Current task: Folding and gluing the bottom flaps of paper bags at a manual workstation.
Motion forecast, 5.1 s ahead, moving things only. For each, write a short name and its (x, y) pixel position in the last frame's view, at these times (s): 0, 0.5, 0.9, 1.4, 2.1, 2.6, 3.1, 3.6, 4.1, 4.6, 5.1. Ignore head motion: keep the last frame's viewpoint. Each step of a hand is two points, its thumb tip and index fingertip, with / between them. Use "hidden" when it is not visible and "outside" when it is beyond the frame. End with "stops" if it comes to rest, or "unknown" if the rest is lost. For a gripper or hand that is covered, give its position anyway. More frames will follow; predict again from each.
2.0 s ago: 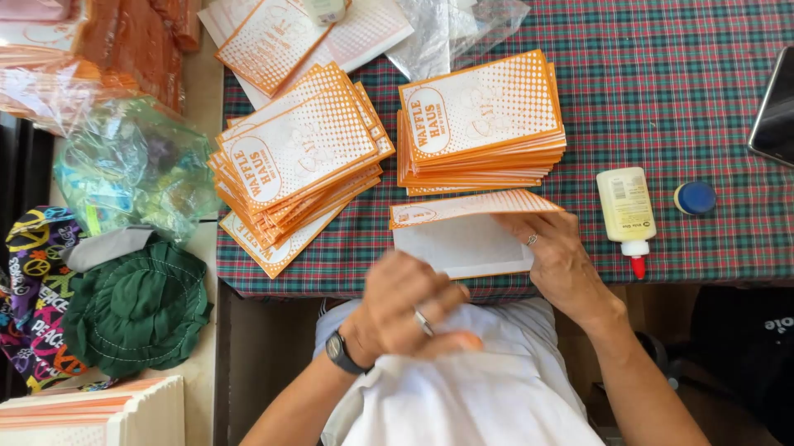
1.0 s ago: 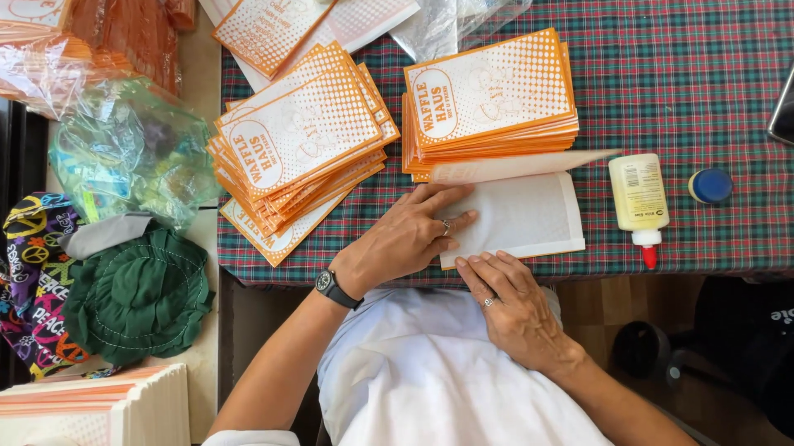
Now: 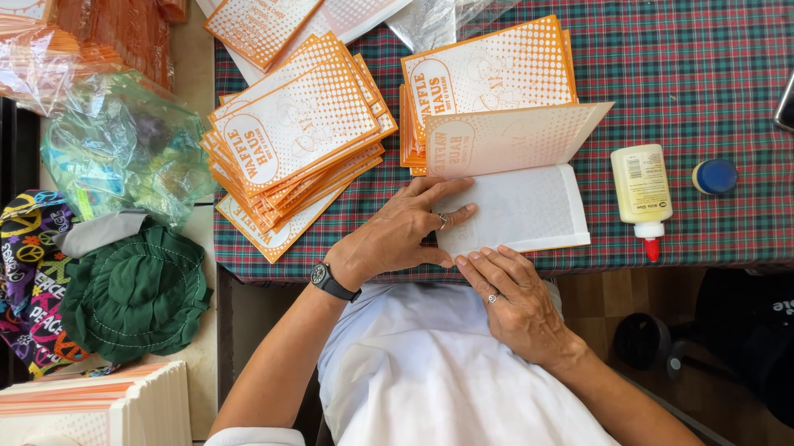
glue bottle with red nozzle: (641, 192) (641, 192) (641, 192) (641, 192) (641, 192) (641, 192) (641, 192) (641, 192) (641, 192) (679, 177) (635, 193)
orange and white Waffle Haus paper bag: (511, 188) (504, 185) (501, 182) (506, 184) (508, 185) (502, 182) (507, 183) (507, 180) (495, 183) (485, 184) (487, 185)
left hand: (455, 266)/(473, 211) (453, 268)/(470, 213) (454, 268)/(471, 213) (454, 268)/(471, 214) (456, 269)/(476, 213) (459, 263)/(480, 210) (457, 268)/(473, 213) (447, 241)/(487, 194) (523, 219)/(528, 193) (534, 227)/(526, 185) (535, 261)/(524, 181)
right hand: (477, 282)/(455, 263) (525, 284)/(538, 246) (522, 279)/(549, 236) (483, 291)/(483, 252) (506, 289)/(509, 253) (545, 276)/(581, 229) (510, 283)/(529, 247) (463, 296)/(448, 261) (602, 218)/(586, 211) (666, 197)/(685, 159) (612, 202)/(649, 185)

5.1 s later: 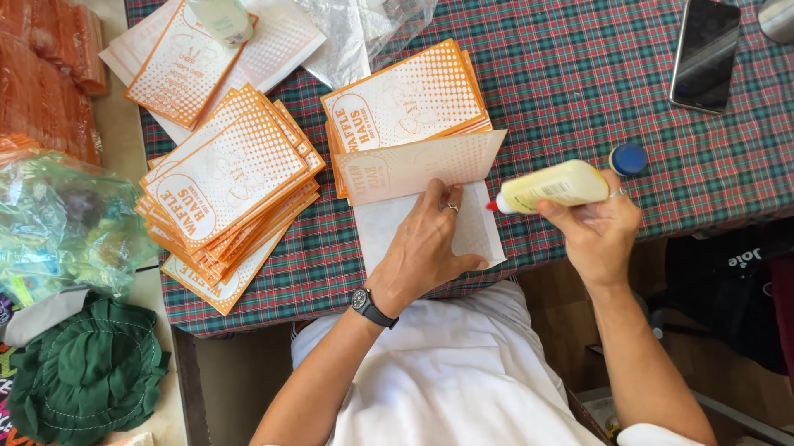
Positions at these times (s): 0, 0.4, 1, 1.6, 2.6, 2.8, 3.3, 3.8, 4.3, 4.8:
glue bottle with red nozzle: (553, 190) (554, 196) (579, 235) (462, 268) (572, 187) stops
orange and white Waffle Haus paper bag: (424, 202) (426, 203) (425, 203) (426, 205) (430, 229) (430, 229) (429, 233) stops
left hand: (480, 267)/(456, 193) (483, 287)/(457, 197) (475, 258)/(459, 201) (446, 203)/(458, 214) (383, 356)/(364, 318) (395, 294)/(393, 281) (391, 286)/(401, 272) (393, 282)/(400, 278) (395, 281)/(397, 279) (426, 264)/(429, 253)
right hand: (539, 199)/(567, 179) (545, 206)/(567, 180) (570, 250)/(592, 222) (443, 281)/(464, 260) (593, 173)/(603, 159) (554, 210)/(559, 213) (495, 270)/(490, 262) (494, 260)/(486, 263) (492, 255)/(487, 249) (494, 263)/(478, 190)

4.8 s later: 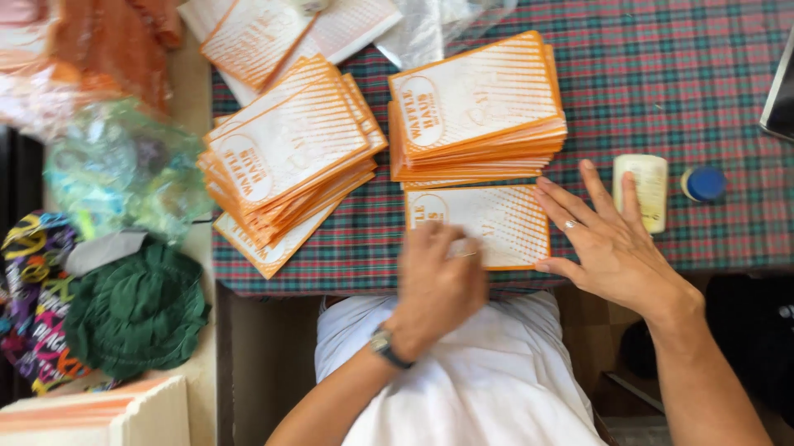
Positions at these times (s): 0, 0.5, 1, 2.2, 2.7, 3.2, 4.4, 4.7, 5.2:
glue bottle with red nozzle: (641, 198) (641, 198) (641, 198) (641, 198) (641, 198) (641, 198) (634, 205) (665, 193) (635, 190)
orange and white Waffle Haus paper bag: (478, 227) (478, 231) (464, 235) (289, 133) stops
orange and white Waffle Haus paper bag: (471, 92) (471, 92) (471, 92) (507, 219) (508, 220) (494, 220) (499, 209) (500, 195) (499, 206)
left hand: (475, 257)/(479, 247) (427, 222)/(415, 190) (504, 305)/(487, 215) (473, 216)/(464, 220) (547, 293)/(549, 278) (502, 232)/(551, 209) (547, 252)/(544, 199) (541, 258)/(533, 187) (539, 278)/(537, 182)
right hand: (540, 267)/(536, 190) (538, 270)/(534, 189) (509, 160)/(502, 116) (622, 249)/(593, 257) (577, 225)/(538, 207) (575, 258)/(570, 243) (632, 217)/(666, 173) (639, 206)/(669, 182) (602, 200)/(646, 174)

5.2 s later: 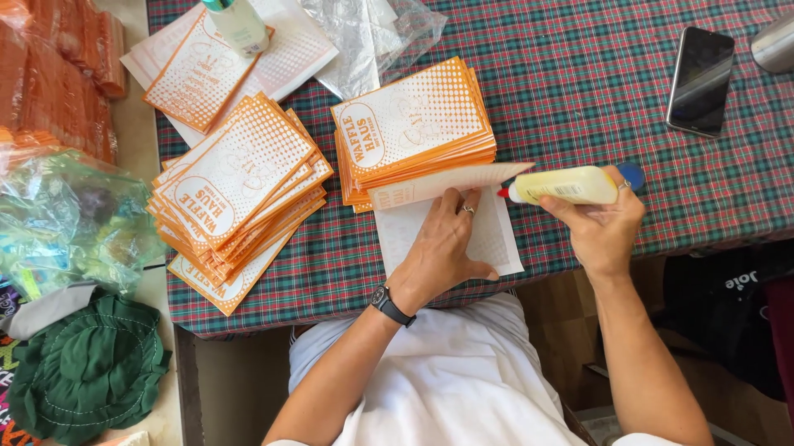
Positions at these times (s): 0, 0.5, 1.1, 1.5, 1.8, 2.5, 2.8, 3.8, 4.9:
glue bottle with red nozzle: (564, 187) (579, 233) (589, 242) (516, 256) (453, 266) (583, 183) stops
orange and white Waffle Haus paper bag: (447, 214) (443, 210) (441, 206) (442, 198) (443, 198) (444, 204) (454, 225) (446, 227) (445, 232)
left hand: (491, 279)/(478, 189) (498, 287)/(474, 185) (489, 261)/(475, 189) (473, 218)/(471, 206) (469, 199)/(475, 211) (498, 243)/(481, 248) (471, 338)/(473, 331) (410, 278)/(414, 269) (496, 235)/(482, 208)
right hand: (539, 199)/(571, 172) (561, 247)/(589, 223) (570, 257)/(595, 237) (492, 271)/(519, 248) (425, 280)/(443, 254) (581, 181)/(608, 126) (576, 182)/(578, 181) (509, 254)/(503, 255) (507, 260)/(493, 191)

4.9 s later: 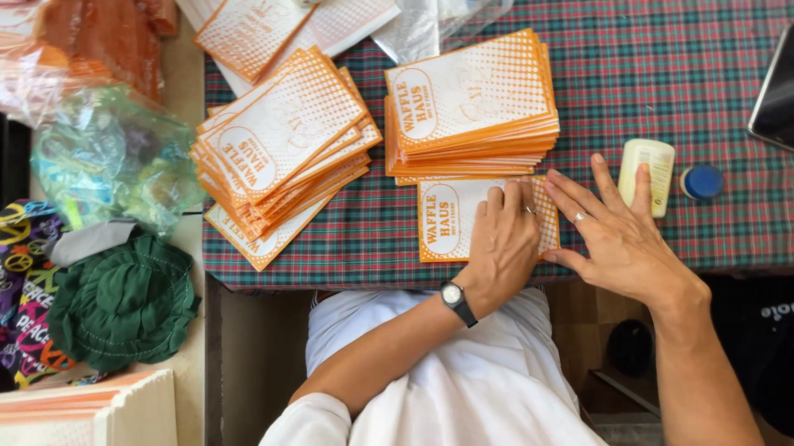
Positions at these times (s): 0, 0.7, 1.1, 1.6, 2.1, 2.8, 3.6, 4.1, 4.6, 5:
orange and white Waffle Haus paper bag: (488, 219) (483, 221) (435, 259) (283, 114) stops
orange and white Waffle Haus paper bag: (466, 88) (466, 88) (470, 108) (480, 218) (492, 215) (503, 206) stops
left hand: (540, 229)/(529, 199) (494, 244)/(468, 193) (415, 253)/(444, 223) (442, 213)/(445, 195) (467, 206)/(459, 206) (446, 221)/(456, 214) (459, 241)/(441, 229) (461, 260)/(444, 223) (464, 265)/(452, 220) (460, 266)/(452, 217)
right hand: (548, 256)/(545, 182) (546, 181)/(547, 161) (521, 153)/(502, 133) (564, 240)/(549, 214) (574, 235)/(538, 231) (555, 232)/(535, 218) (461, 283)/(449, 256) (465, 283)/(451, 259) (472, 284)/(462, 259) (527, 277)/(540, 239)

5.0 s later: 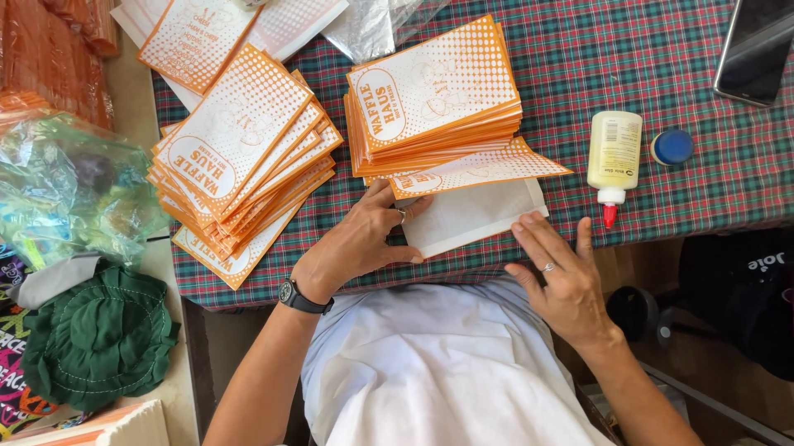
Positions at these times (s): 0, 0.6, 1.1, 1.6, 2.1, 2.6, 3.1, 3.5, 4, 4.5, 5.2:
orange and white Waffle Haus paper bag: (471, 196) (471, 196) (473, 194) (471, 193) (474, 195) (440, 211) stops
left hand: (433, 263)/(421, 213) (433, 263)/(423, 213) (425, 264)/(417, 216) (430, 261)/(422, 209) (436, 250)/(431, 203) (452, 238)/(469, 228) (487, 210)/(501, 196) (508, 240)/(502, 191) (502, 258)/(500, 190) (506, 277)/(501, 192) (499, 242)/(499, 196)
right hand: (504, 265)/(512, 226) (468, 286)/(461, 237) (483, 268)/(484, 233) (443, 276)/(433, 251) (442, 301)/(428, 267) (515, 249)/(492, 241) (524, 240)/(518, 233) (520, 249)/(514, 251) (517, 247)/(518, 224) (519, 251)/(513, 245) (518, 234)/(515, 230)

